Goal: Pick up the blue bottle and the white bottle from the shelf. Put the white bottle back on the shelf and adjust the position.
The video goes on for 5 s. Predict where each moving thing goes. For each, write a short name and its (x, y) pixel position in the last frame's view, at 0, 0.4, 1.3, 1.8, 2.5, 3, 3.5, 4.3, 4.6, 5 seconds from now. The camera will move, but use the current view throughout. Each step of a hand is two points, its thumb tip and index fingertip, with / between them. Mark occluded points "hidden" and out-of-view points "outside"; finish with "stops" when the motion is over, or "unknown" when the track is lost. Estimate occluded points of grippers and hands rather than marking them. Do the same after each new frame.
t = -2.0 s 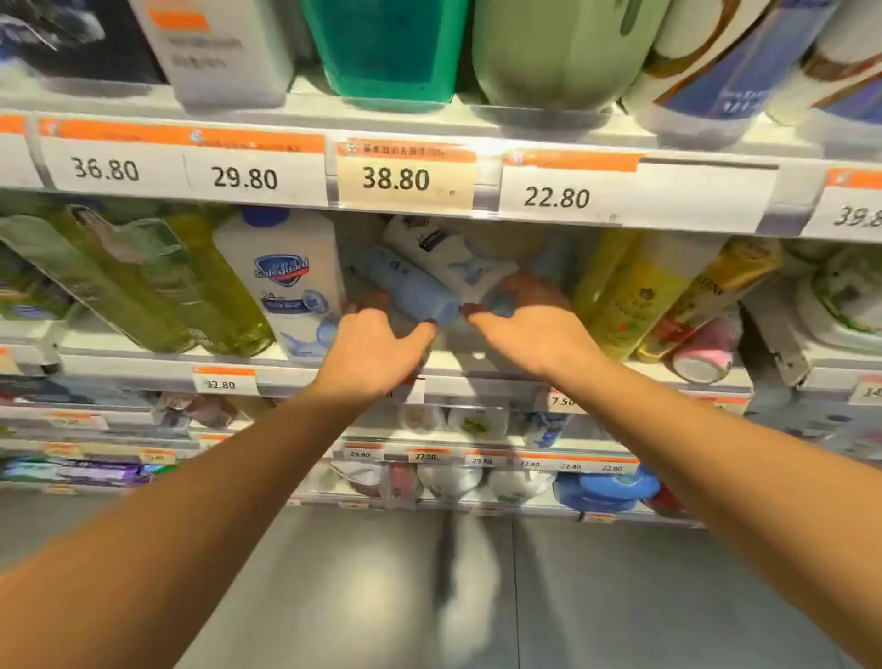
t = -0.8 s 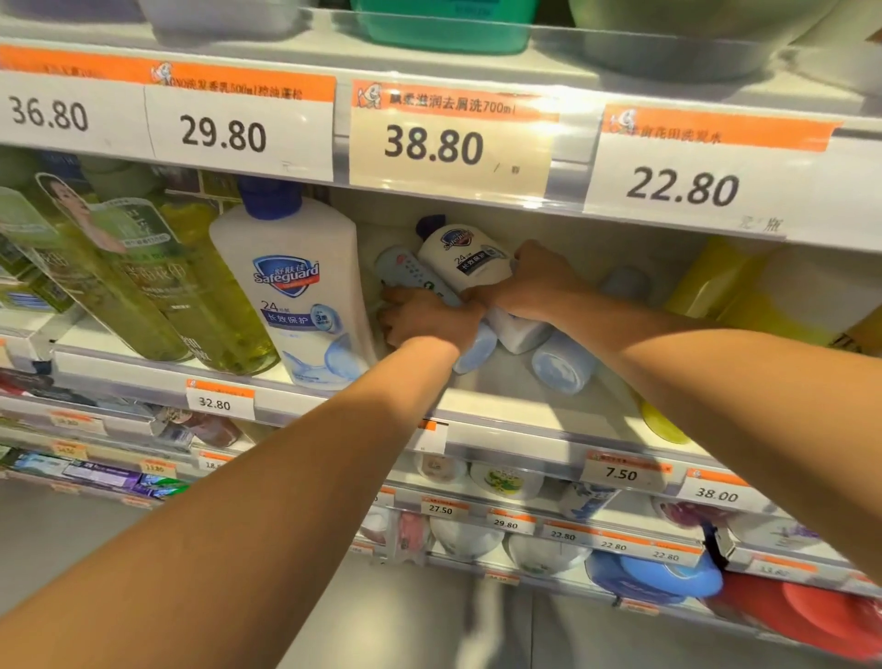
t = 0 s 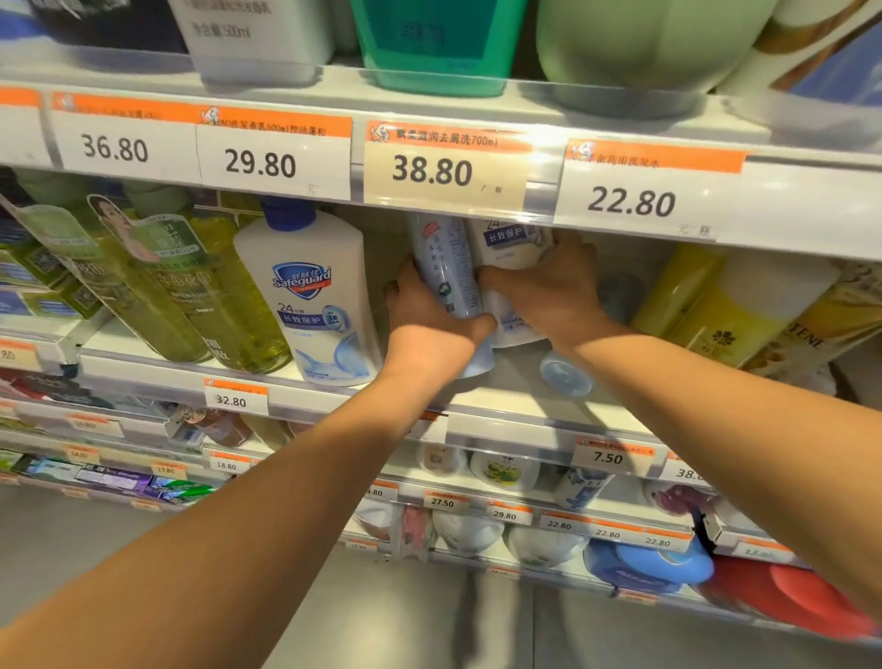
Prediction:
light blue bottle with white cap: (449, 287) (450, 317) (317, 400) (305, 396) (340, 398) (413, 397) (419, 410) (416, 410) (417, 409) (427, 408)
white Safeguard bottle: (513, 269) (535, 284) (448, 298) (417, 306) (419, 307) (421, 297) stops
light blue bottle with white cap: (590, 342) (590, 342) (590, 342) (590, 342) (590, 342) (590, 342) (594, 351) (533, 354) (545, 344) (601, 312)
left hand: (486, 307)/(431, 270) (490, 363)/(431, 330) (361, 444)/(304, 370) (344, 442)/(291, 369) (383, 440)/(330, 367) (446, 442)/(401, 369) (449, 455)/(412, 383) (443, 459)/(410, 387) (444, 460)/(413, 387) (458, 452)/(427, 379)
right hand: (470, 270)/(520, 241) (498, 283)/(530, 264) (399, 330)/(480, 284) (386, 340)/(461, 294) (394, 372)/(465, 316) (539, 331)/(576, 298) (556, 331)/(576, 304) (506, 326)/(533, 337) (525, 318)/(554, 323) (564, 316)/(613, 293)

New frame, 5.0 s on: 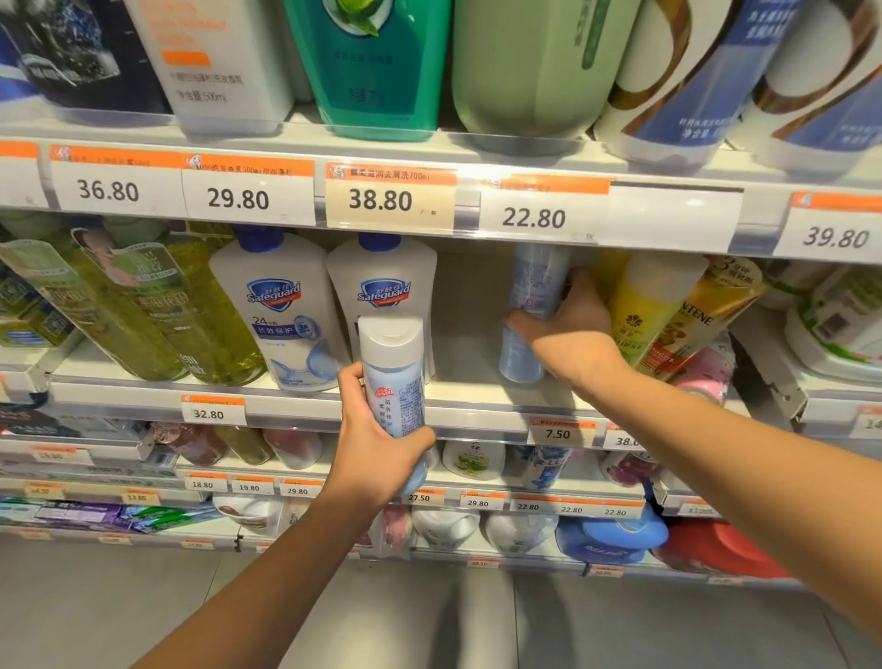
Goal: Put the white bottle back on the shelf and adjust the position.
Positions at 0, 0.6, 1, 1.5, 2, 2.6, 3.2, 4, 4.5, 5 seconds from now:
light blue bottle with white cap: (395, 401) (416, 395) (415, 394) (412, 394) (413, 394) (415, 393) (416, 397) (411, 403) (418, 406) (426, 401)
light blue bottle with white cap: (533, 306) (545, 325) (543, 318) (532, 303) (524, 304) (524, 308) (518, 309) (525, 306) (536, 295) (538, 298)
left hand: (425, 438)/(394, 376) (450, 435)/(410, 370) (453, 433)/(407, 367) (446, 432)/(402, 368) (447, 434)/(405, 370) (450, 433)/(408, 367) (447, 438)/(407, 372) (443, 447)/(405, 379) (447, 451)/(409, 385) (457, 445)/(419, 380)
right hand: (510, 313)/(549, 291) (519, 347)/(561, 318) (515, 336)/(553, 307) (507, 321)/(547, 280) (471, 302)/(530, 278) (524, 323)/(535, 267) (474, 313)/(524, 269) (510, 306)/(539, 269) (522, 290)/(549, 259) (526, 291)/(552, 266)

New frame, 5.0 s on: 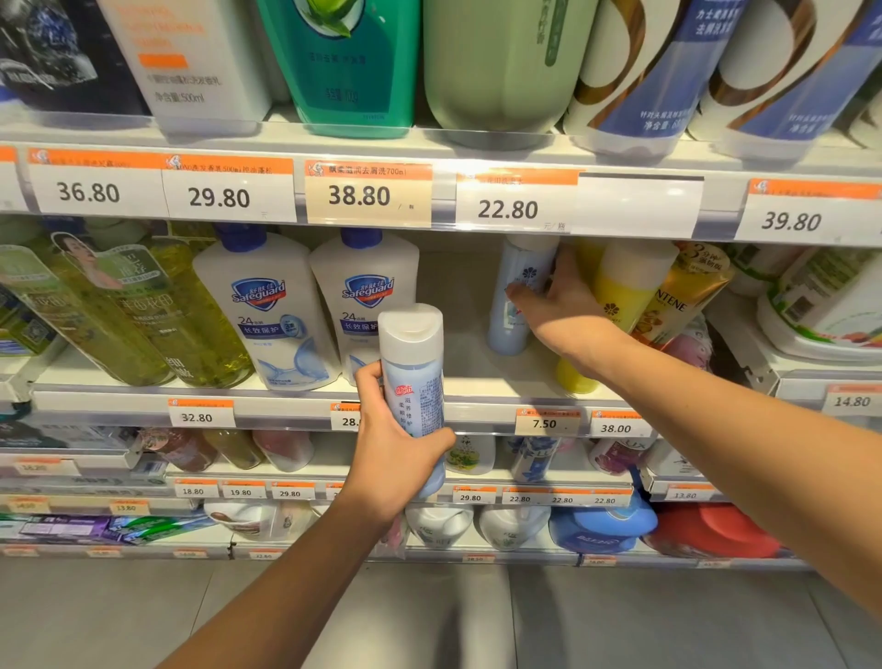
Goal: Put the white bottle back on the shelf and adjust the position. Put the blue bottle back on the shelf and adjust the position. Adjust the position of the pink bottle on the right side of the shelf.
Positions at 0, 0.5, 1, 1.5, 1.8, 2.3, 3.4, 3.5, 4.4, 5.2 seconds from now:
light blue bottle with white cap: (413, 395) (423, 385) (476, 333) (522, 308) (525, 308) (515, 306) (535, 310) (535, 310) (525, 310) (523, 316)
left hand: (445, 437)/(406, 374) (458, 426)/(414, 363) (510, 372)/(456, 319) (569, 342)/(494, 295) (525, 352)/(493, 301) (520, 335)/(492, 297) (535, 345)/(510, 318) (530, 346)/(508, 315) (513, 347)/(485, 337) (481, 398)/(490, 398)
right hand: (509, 285)/(533, 260) (465, 339)/(510, 310) (509, 379)/(523, 343) (507, 375)/(537, 328) (510, 363)/(525, 317) (511, 345)/(522, 308) (536, 351)/(550, 345) (535, 350)/(551, 324) (525, 350)/(545, 318) (662, 394)/(654, 395)

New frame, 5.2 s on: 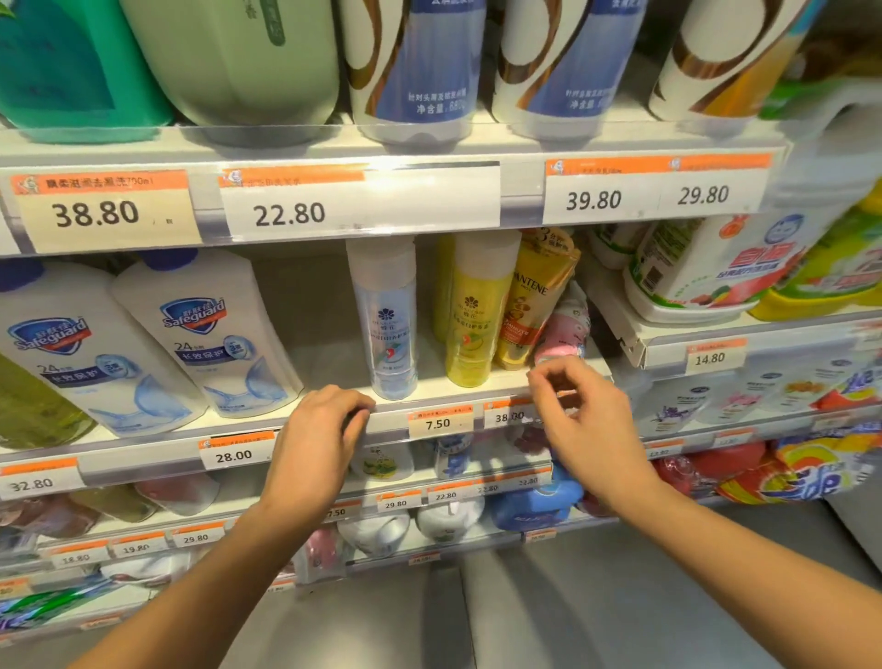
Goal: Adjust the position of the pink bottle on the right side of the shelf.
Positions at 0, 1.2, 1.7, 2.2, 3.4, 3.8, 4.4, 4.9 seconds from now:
small pink pump bottle: (562, 334) (585, 312) (577, 319) (572, 316) stops
right hand: (534, 381)/(527, 382) (579, 343)/(591, 345) (566, 346)/(602, 343) (558, 345)/(586, 319) (563, 341)/(586, 345) (559, 340)/(586, 340) (555, 341)/(585, 330) (550, 344)/(580, 337)

